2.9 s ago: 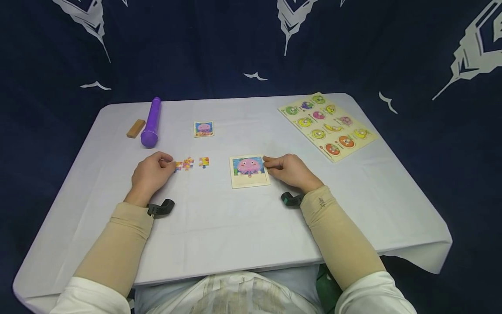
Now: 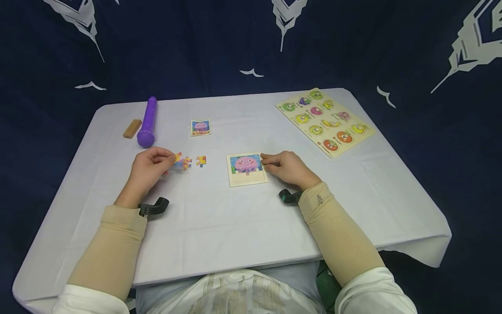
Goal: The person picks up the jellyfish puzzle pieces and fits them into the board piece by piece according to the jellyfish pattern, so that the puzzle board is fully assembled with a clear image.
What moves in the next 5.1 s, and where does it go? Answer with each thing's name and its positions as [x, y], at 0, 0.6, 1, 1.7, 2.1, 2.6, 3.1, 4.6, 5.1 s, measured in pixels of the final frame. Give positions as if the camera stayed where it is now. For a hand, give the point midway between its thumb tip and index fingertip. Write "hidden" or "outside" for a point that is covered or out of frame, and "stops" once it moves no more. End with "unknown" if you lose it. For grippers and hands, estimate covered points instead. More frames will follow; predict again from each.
blue and yellow corner puzzle piece: [179, 160] [190, 161] [194, 162] [198, 169] [198, 172] [199, 172] [202, 174] [205, 179] [206, 179]
left hand: [180, 157] [190, 162] [194, 162] [199, 167] [198, 169] [199, 170] [200, 169] [208, 174] [210, 179]

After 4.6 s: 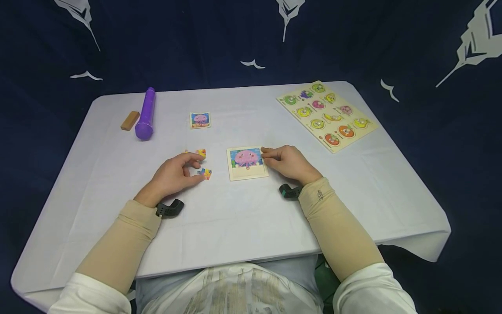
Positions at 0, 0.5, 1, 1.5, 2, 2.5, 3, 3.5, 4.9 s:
blue and yellow corner puzzle piece: [205, 174] [205, 174] [203, 171] [206, 171] [207, 172] [221, 170] [250, 169] [258, 170] [261, 170]
left hand: [208, 169] [209, 174] [207, 172] [208, 171] [209, 169] [223, 167] [253, 163] [260, 167] [263, 167]

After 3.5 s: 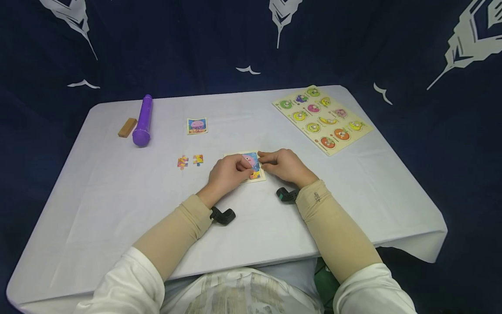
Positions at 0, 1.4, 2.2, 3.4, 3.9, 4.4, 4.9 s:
left hand: [257, 170] [260, 171] [261, 173] [213, 152] [178, 155] [185, 159] [184, 160]

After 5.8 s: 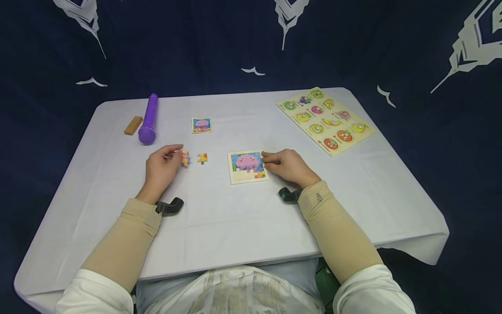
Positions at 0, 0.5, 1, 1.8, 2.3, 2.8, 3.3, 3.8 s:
pink and orange puzzle piece: [185, 158] [190, 157] [214, 164] [239, 174] [251, 174] stops
left hand: [186, 150] [189, 153] [213, 164] [241, 171] [253, 172] [253, 172] [254, 174] [256, 175]

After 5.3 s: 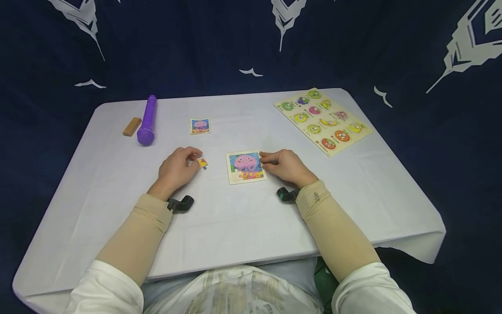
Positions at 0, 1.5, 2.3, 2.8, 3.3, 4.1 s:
yellow and orange corner puzzle piece: [202, 163] [200, 167] [225, 170] [236, 174] stops
left hand: [205, 159] [206, 160] [226, 167] [237, 172] [240, 174] [244, 178]

